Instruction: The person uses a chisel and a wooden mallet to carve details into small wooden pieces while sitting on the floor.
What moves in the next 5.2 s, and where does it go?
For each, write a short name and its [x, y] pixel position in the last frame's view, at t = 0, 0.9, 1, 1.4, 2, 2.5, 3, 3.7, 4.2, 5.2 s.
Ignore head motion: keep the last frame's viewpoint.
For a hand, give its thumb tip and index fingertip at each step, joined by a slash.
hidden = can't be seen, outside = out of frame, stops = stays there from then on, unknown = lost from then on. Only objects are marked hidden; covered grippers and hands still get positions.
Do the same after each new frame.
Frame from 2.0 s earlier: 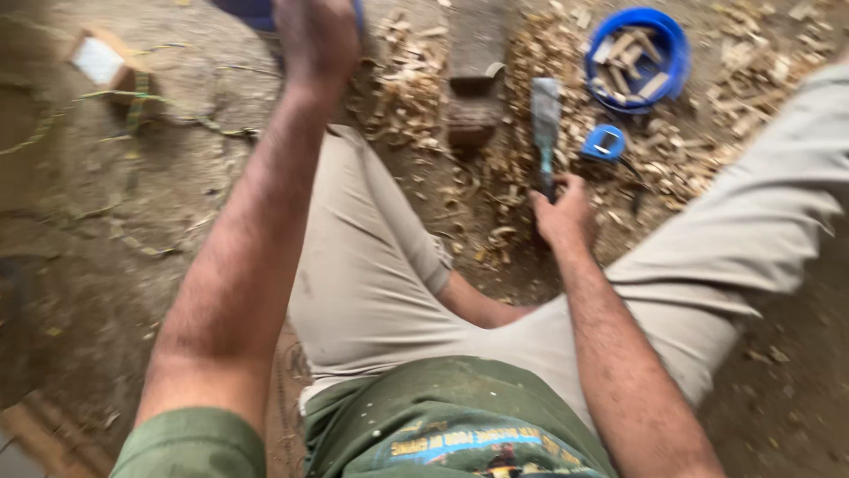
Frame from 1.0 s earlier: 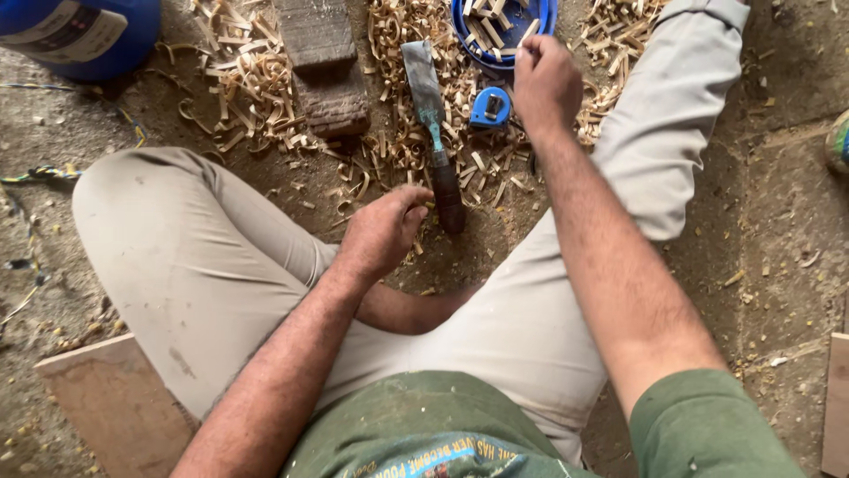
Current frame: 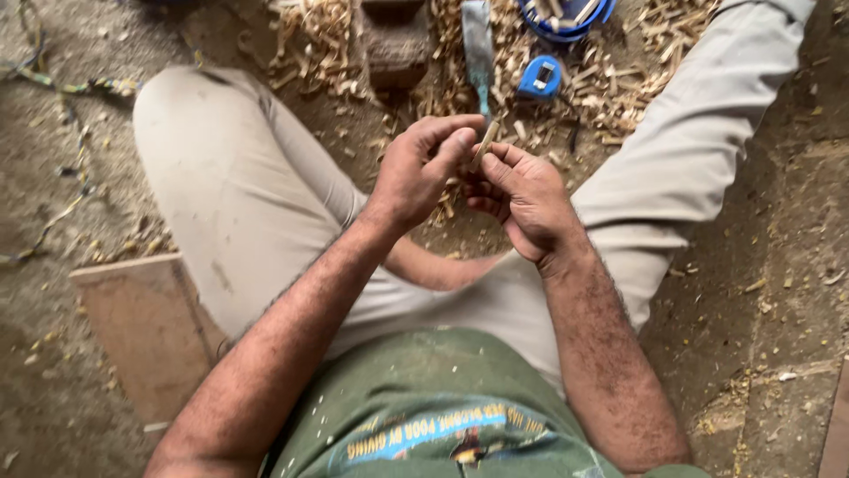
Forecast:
chisel with teal blade and dark handle: [483, 96] [483, 96] [483, 96] [483, 96] [488, 97] [514, 101] [451, 187] [452, 180] [450, 181] [424, 125]
small wooden peg: [486, 141] [468, 154] [463, 151] [483, 170] [392, 17] [392, 59] stops
left hand: [465, 132]/[474, 113] [471, 162]/[473, 141] [468, 158]/[467, 134] [455, 162]/[461, 153] [400, 31]/[390, 34] [383, 49]/[375, 53] [429, 105]/[432, 119] [427, 96]/[429, 110] [439, 98]/[392, 101] [437, 39]/[375, 21]
right hand: [490, 151]/[471, 151] [476, 169]/[470, 165] [474, 173]/[468, 164] [489, 164]/[493, 150] [470, 161]/[509, 125] [500, 158]/[513, 136] [467, 247]/[470, 209] [469, 239]/[475, 195] [463, 236]/[470, 193] [429, 184]/[443, 142]

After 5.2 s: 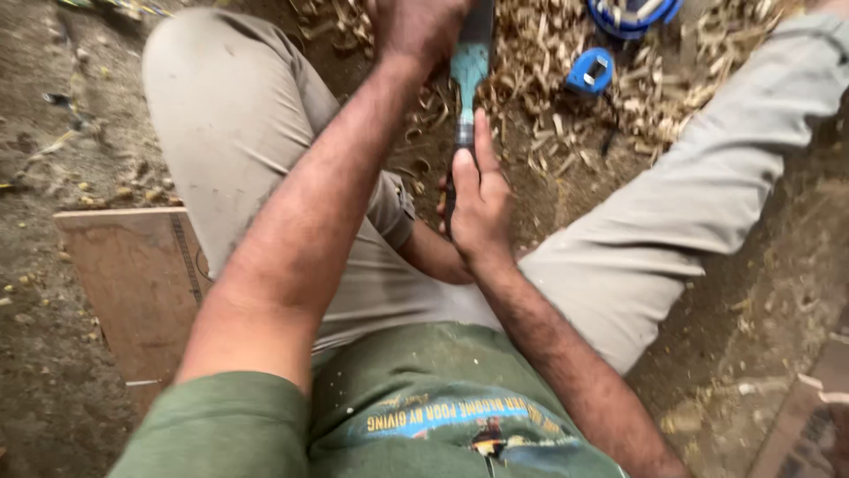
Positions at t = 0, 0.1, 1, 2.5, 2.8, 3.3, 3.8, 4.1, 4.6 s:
chisel with teal blade and dark handle: [467, 100] [473, 110] [481, 168] [533, 145] [542, 171] [538, 165] [539, 164] [535, 164] [515, 177]
small wooden peg: [467, 21] [467, 21] [467, 21] [467, 21] [467, 9] [493, 10] [487, 12] [479, 6] [479, 38]
left hand: [497, 7]/outside outside [496, 82]/[414, 13] outside [461, 10]/outside [470, 20]/[465, 11] [476, 17]/[448, 17] [465, 13]/[449, 23] [472, 31]/outside
right hand: [467, 164]/[487, 121] [464, 163]/[485, 121] [488, 229]/[500, 185] [537, 205]/[548, 162] [545, 215]/[551, 182] [541, 208]/[547, 175] [542, 208]/[547, 175] [539, 208]/[547, 174] [515, 234]/[527, 189]

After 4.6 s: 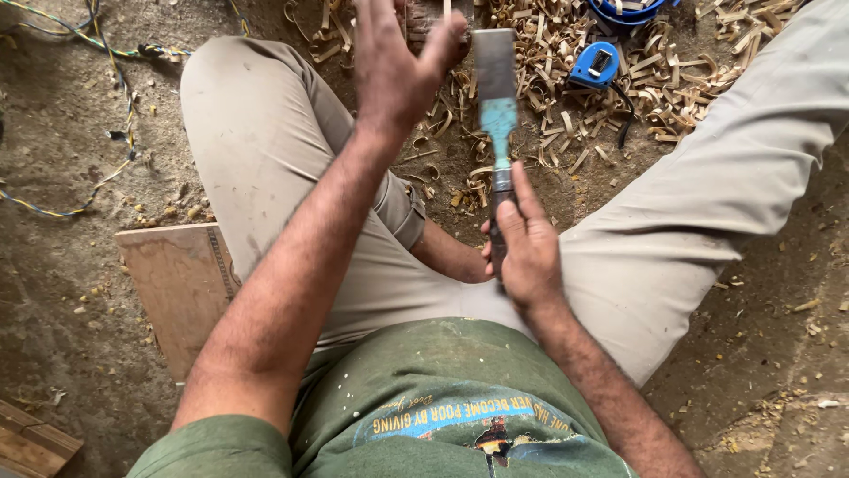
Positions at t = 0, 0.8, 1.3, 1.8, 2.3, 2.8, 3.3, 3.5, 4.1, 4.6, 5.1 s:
chisel with teal blade and dark handle: [500, 150] [468, 158] [466, 142] [469, 108] [516, 147] [505, 149] [461, 156] [460, 153] [461, 106] [557, 99] [524, 117]
small wooden peg: [447, 7] [447, 7] hidden hidden hidden [447, 14] [450, 16] [450, 16] hidden hidden [451, 28]
left hand: [454, 18]/outside [490, 65]/[401, 9] [494, 46]/[437, 6] outside/[448, 4] [462, 14]/[441, 13] outside/[416, 15] [481, 54]/outside [480, 49]/[399, 1] outside/[434, 5] [430, 7]/[457, 7] [438, 13]/[457, 1]
right hand: [505, 207]/[518, 165] [478, 214]/[492, 173] [471, 195]/[487, 155] [476, 158]/[489, 119] [525, 193]/[533, 157] [512, 203]/[523, 161] [472, 209]/[482, 168] [469, 206]/[480, 164] [471, 160]/[481, 121] [534, 142]/[557, 133] [508, 156]/[536, 133]

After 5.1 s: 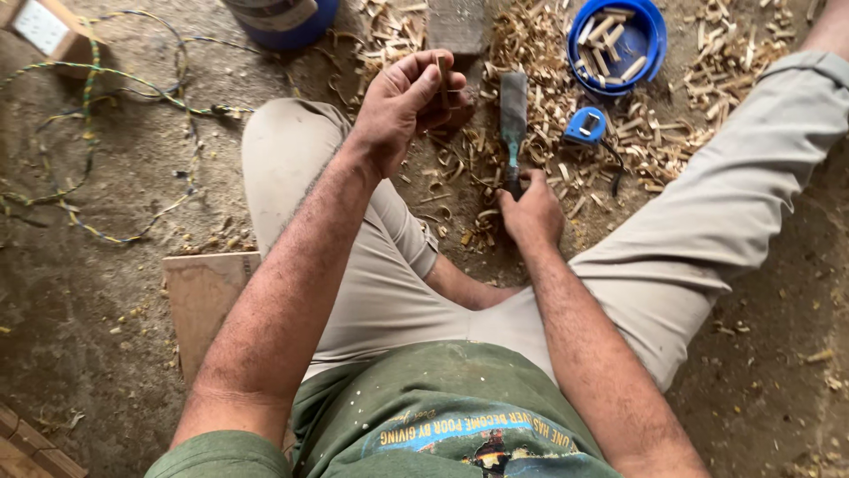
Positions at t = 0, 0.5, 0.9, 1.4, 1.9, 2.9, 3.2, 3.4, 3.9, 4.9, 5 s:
chisel with teal blade and dark handle: [512, 157] [518, 181] [519, 164] [512, 153] [522, 159] [503, 148] stops
small wooden peg: [442, 80] [353, 34] hidden hidden hidden hidden hidden hidden hidden hidden hidden
small wooden peg: [633, 68] [633, 68] [633, 68] [633, 68] [627, 69] [617, 72] [622, 66] [587, 80] [516, 186] [511, 198] [510, 197]
left hand: [432, 69]/[446, 62] [362, 45]/[353, 30] outside [430, 91]/[390, 22] [432, 112]/[444, 88] [454, 138]/[447, 121] [458, 139]/[451, 119] [471, 132]/[469, 111] [505, 196]/[513, 192] [498, 203]/[505, 194] [496, 203]/[503, 194]
right hand: [503, 194]/[528, 175] [512, 198]/[535, 187] [515, 186]/[535, 178] [507, 175]/[527, 172] [513, 181]/[530, 177] [609, 74]/[631, 53] [607, 64]/[623, 49] [570, 81]/[598, 63] [526, 181]/[547, 161] [522, 197]/[536, 170] [522, 200]/[531, 172]

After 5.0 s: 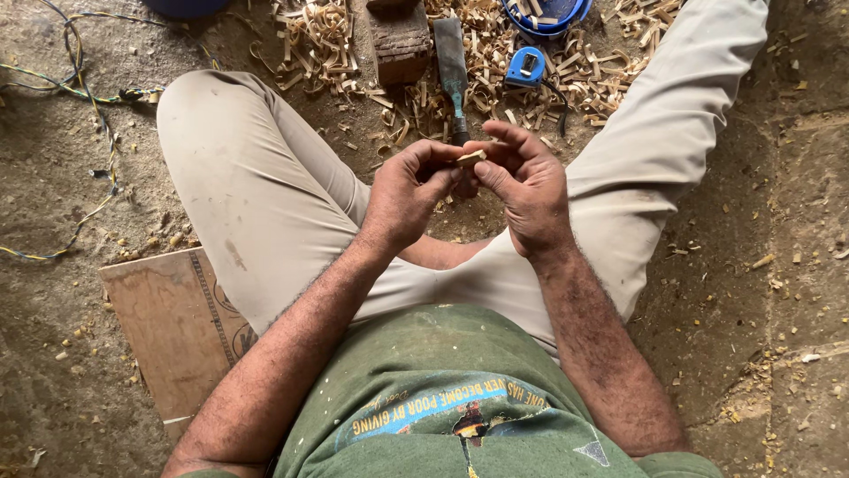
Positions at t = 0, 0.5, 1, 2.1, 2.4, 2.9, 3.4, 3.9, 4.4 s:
chisel with teal blade and dark handle: [458, 106] [458, 106] [458, 106] [458, 106] [458, 106] [447, 101] [452, 85] outside [511, 22]
small wooden peg: [470, 158] [453, 150] [456, 152] [450, 147] [449, 148] [385, 39] [384, 33] [383, 27] [381, 22]
left hand: [455, 170]/[461, 159] [450, 153]/[449, 126] [455, 163]/[459, 146] [449, 160]/[452, 142] [447, 157]/[451, 144] [386, 54]/[387, 37] [370, 16]/[370, 5] [387, 28]/[384, 21] [397, 30]/[393, 15]
right hand: [483, 165]/[488, 131] [470, 172]/[472, 161] [460, 167]/[465, 165] [459, 169]/[462, 166] [457, 165]/[460, 161] [462, 113]/[440, 114] [451, 101]/[443, 93] outside [520, 0]/outside

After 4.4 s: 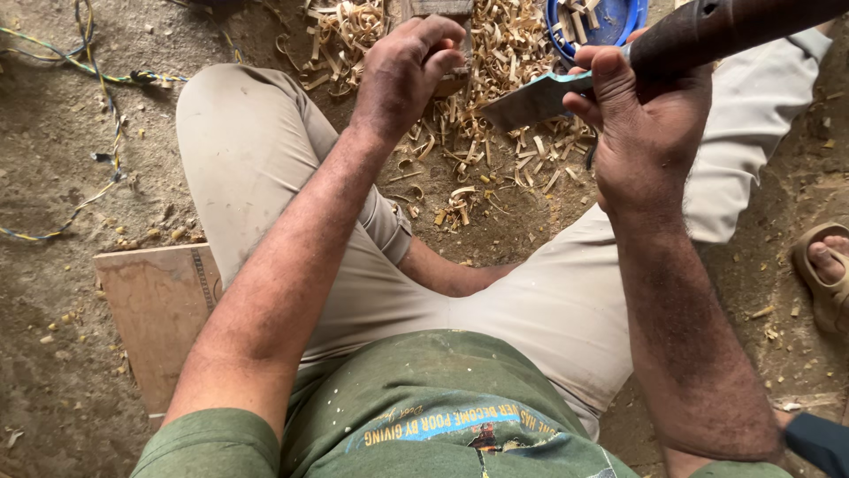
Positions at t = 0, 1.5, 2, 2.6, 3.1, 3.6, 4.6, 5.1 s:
chisel with teal blade and dark handle: [604, 77] hidden hidden [516, 20] [514, 22] [514, 15] outside [536, 16]
left hand: [458, 51]/[457, 37] [458, 50]/[461, 41] [461, 50]/[463, 41] [462, 47]/[466, 40] [462, 52]/[465, 42] [461, 38]/[463, 31] [476, 51]/[488, 47] [464, 47]/[465, 44]

